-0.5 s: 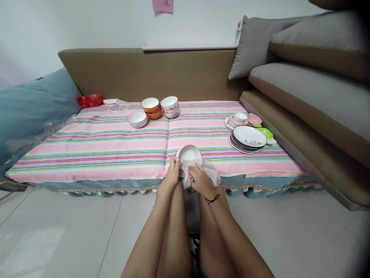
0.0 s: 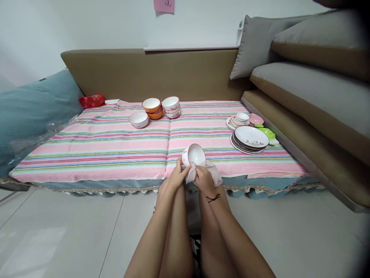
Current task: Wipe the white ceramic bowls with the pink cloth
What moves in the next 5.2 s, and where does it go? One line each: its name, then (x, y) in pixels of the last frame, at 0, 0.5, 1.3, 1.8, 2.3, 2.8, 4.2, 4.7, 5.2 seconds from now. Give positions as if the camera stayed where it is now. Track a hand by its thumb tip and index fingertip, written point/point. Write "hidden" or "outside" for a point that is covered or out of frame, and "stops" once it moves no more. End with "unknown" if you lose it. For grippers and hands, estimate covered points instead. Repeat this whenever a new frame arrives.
left hand: (190, 166)/(182, 155) (184, 161)/(179, 154) (183, 162)/(181, 153) (182, 162)/(181, 153) (183, 162)/(181, 153) (183, 163)/(180, 154) (182, 162)/(182, 155) (185, 163)/(181, 155) (190, 166)/(188, 156)
right hand: (194, 170)/(191, 173) (198, 172)/(193, 165) (194, 175)/(187, 174) (195, 175)/(189, 175) (193, 177)/(188, 171) (196, 172)/(191, 165) (195, 173)/(190, 163) (196, 172)/(192, 175) (195, 172)/(191, 175)

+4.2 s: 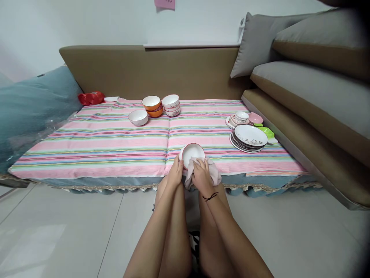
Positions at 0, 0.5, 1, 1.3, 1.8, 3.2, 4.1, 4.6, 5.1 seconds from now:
left hand: (181, 160)/(181, 153) (185, 161)/(181, 153) (189, 163)/(188, 154) (189, 161)/(187, 157) (183, 158)/(179, 153) stops
right hand: (194, 170)/(189, 161) (196, 170)/(191, 172) (195, 169)/(191, 172) (195, 171)/(189, 171) (191, 174)/(187, 173) (193, 174)/(187, 174) (194, 173)/(188, 163) (194, 174)/(188, 171) (196, 175)/(187, 175)

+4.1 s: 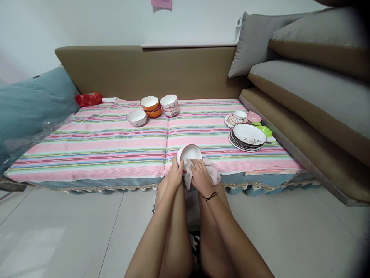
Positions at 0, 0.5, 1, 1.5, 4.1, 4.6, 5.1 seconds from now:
white ceramic bowl with red rim: (190, 157) (189, 156) (189, 157) (190, 156) (180, 154) stops
pink cloth: (202, 171) (202, 170) (202, 173) (202, 170) (195, 174) stops
left hand: (182, 160)/(178, 153) (182, 160)/(178, 154) (181, 160)/(178, 153) (183, 160)/(176, 153) (173, 161)/(172, 158) stops
right hand: (193, 173)/(187, 163) (194, 174)/(187, 171) (195, 175)/(186, 175) (194, 170)/(188, 167) unknown

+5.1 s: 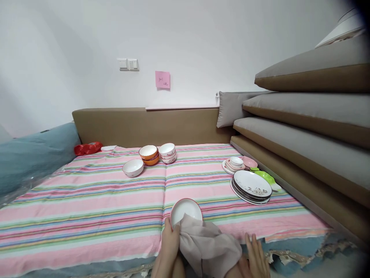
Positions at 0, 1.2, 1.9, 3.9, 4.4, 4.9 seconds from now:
white ceramic bowl with red rim: (187, 215) (187, 218) (183, 200) (185, 180) stops
pink cloth: (208, 245) (203, 240) (202, 229) (195, 202) stops
left hand: (176, 224)/(175, 217) (177, 227)/(174, 218) (178, 210)/(178, 203) (180, 186)/(177, 185) stops

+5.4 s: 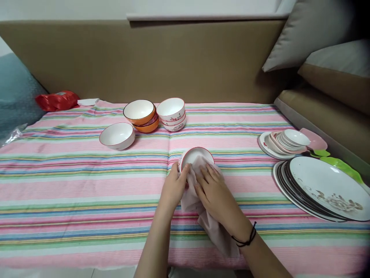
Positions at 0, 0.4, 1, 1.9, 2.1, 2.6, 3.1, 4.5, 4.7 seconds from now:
left hand: (188, 164)/(186, 167) (187, 163)/(186, 165) (188, 161)/(189, 168) (192, 172)/(191, 167) (189, 165)/(191, 167) (190, 162)/(188, 166) (188, 158)/(182, 164) (186, 159)/(189, 160) (186, 159)/(189, 158)
right hand: (194, 185)/(191, 172) (191, 178)/(189, 188) (198, 172)/(191, 164) (195, 181)/(191, 172) (192, 184)/(186, 176) (198, 185)/(190, 185) (200, 182)/(190, 176) (202, 191)/(195, 191) (200, 194)/(186, 188)

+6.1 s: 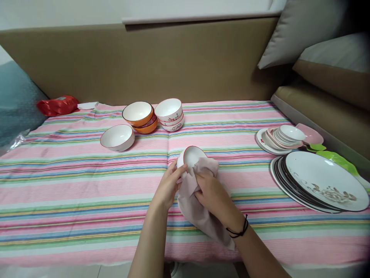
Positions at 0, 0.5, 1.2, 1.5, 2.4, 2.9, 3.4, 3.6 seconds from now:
left hand: (188, 163)/(189, 161) (191, 164)/(189, 156) (185, 159)/(185, 167) (188, 160)/(186, 166) (182, 157)/(185, 166) (186, 159)/(187, 166) (184, 159)/(187, 166) (181, 160)/(185, 171)
right hand: (199, 186)/(189, 183) (200, 186)/(190, 177) (198, 187)/(190, 183) (201, 188)/(191, 178) (200, 186)/(190, 183) (203, 187)/(192, 175) (202, 184)/(193, 175) (199, 186)/(190, 185)

